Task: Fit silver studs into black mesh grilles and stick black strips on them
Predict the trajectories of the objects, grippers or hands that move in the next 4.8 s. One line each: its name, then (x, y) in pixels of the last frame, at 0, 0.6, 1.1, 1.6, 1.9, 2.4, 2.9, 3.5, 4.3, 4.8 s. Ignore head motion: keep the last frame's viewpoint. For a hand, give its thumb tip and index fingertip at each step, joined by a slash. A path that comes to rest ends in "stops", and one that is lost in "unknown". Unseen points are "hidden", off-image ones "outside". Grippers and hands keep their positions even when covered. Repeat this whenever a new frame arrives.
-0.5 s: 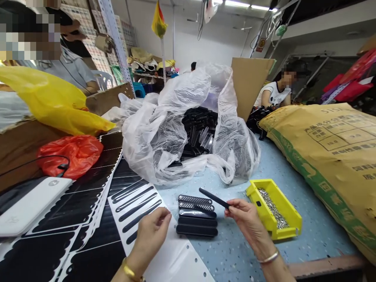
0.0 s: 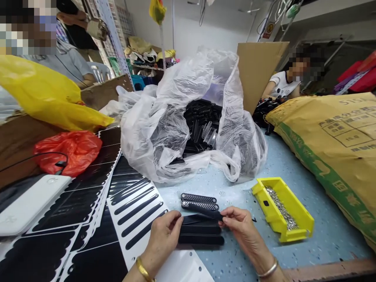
black adhesive strip: (203, 211) (200, 203) stops
left hand: (181, 214)/(183, 220) (184, 206)/(187, 204) (186, 207)/(189, 204) (187, 207)/(189, 204) (186, 209)/(189, 204) (184, 202)/(188, 205) (186, 208)/(189, 204) stops
right hand: (224, 217)/(223, 213) (215, 203)/(217, 201) (212, 205)/(214, 204) stops

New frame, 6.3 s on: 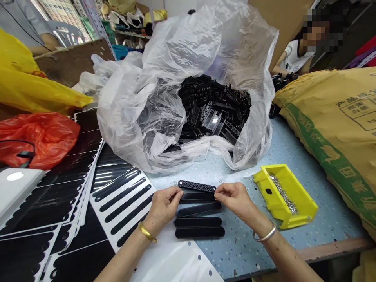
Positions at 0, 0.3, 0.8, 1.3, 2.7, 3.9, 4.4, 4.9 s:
black adhesive strip: (197, 197) (198, 204) (193, 214) (193, 219) (201, 206) (204, 206) (213, 214) (215, 209)
right hand: (216, 195)/(215, 198) (217, 196)/(216, 196) (218, 194)/(214, 196) (216, 193)/(216, 193) (217, 194)/(218, 190) (216, 192)/(218, 190) (220, 188)/(220, 193) (215, 194)/(213, 197)

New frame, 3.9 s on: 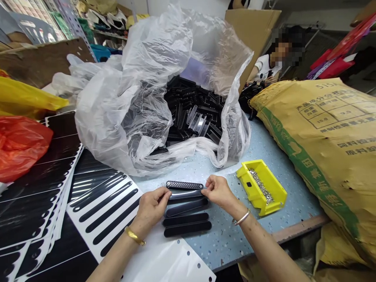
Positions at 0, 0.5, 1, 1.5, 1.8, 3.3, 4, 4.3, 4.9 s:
white backing sheet with black strips: (123, 227) (123, 227) (123, 227) (123, 227) (123, 227) outside outside outside (105, 275)
black adhesive strip: (185, 196) (188, 195) (186, 195) (193, 196) (188, 197) (185, 197) stops
black adhesive strip: (98, 191) (98, 191) (98, 191) (98, 191) (98, 191) (97, 202) (126, 193) (122, 198) (158, 178)
left hand: (171, 192)/(170, 200) (171, 192)/(170, 200) (171, 193)/(170, 201) (196, 195)/(186, 198) (160, 199)/(154, 204) (48, 251)/(44, 252) (70, 274)/outside (89, 260)/(97, 281) (35, 234)/(38, 249)
right hand: (203, 191)/(205, 188) (206, 185)/(207, 191) (202, 192)/(201, 196) (206, 195)/(200, 201) (205, 196)/(202, 199) unknown

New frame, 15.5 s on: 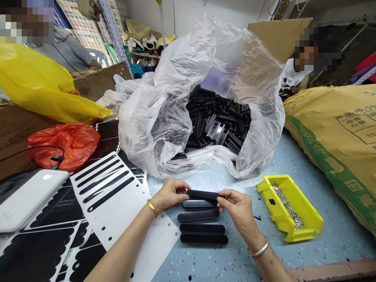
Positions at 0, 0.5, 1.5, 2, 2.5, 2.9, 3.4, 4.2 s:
left hand: (189, 197)/(191, 193) (190, 189)/(192, 194) stops
right hand: (216, 197)/(218, 195) (216, 197)/(218, 195) (220, 195)/(218, 198) (222, 193)/(219, 198) (221, 191)/(218, 194) (220, 192)/(219, 194) (219, 192)/(222, 186) (219, 192)/(222, 187)

